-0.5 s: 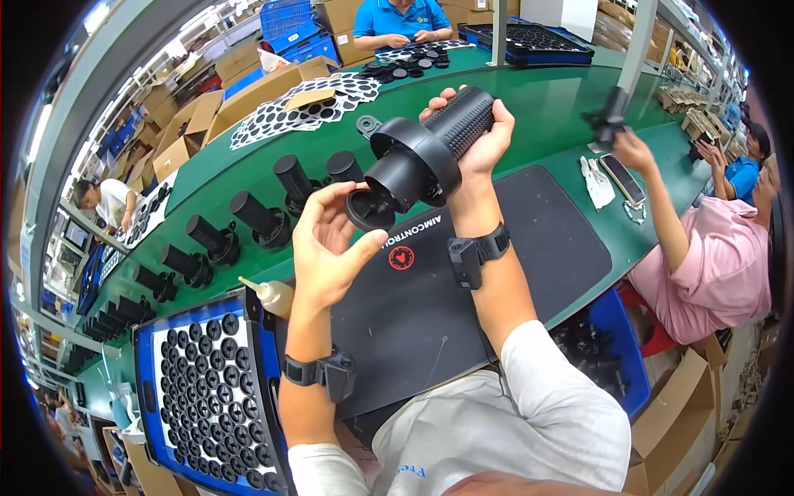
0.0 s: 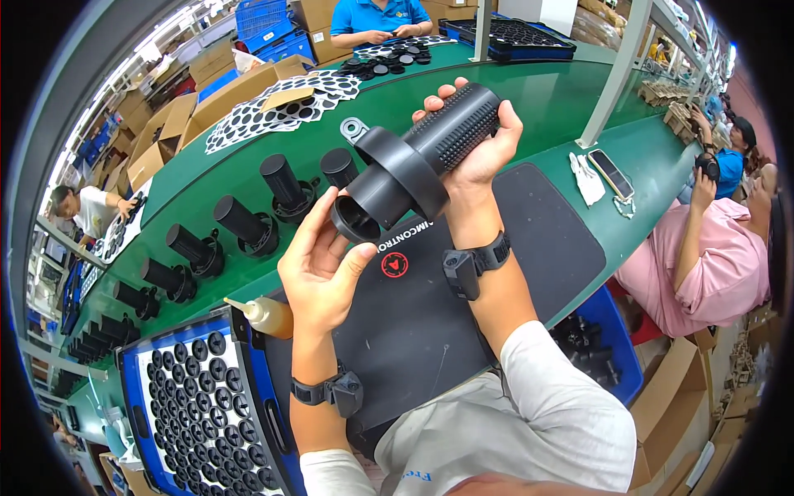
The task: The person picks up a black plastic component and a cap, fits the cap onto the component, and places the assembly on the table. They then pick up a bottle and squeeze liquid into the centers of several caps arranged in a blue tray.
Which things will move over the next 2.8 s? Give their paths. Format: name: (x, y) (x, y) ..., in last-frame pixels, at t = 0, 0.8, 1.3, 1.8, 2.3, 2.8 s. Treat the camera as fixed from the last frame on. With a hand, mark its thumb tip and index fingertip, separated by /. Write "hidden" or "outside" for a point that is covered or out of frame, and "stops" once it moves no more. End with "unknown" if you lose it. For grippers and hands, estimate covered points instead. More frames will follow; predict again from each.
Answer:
black perforated cylindrical component: (419, 157) (405, 158) (424, 170) (427, 173) (437, 179) (440, 179)
round black plastic cap: (354, 221) (341, 224) (355, 236) (354, 239) (362, 250) (364, 251)
left hand: (375, 246)/(332, 187) (364, 242)/(321, 186) (356, 242)/(352, 202) (350, 236)/(360, 210) (336, 236)/(377, 233) (346, 243)/(372, 223)
right hand: (510, 100)/(461, 84) (498, 94)/(443, 81) (505, 108)/(462, 86) (504, 106)/(465, 88) (513, 110)/(477, 88) (518, 104)/(475, 82)

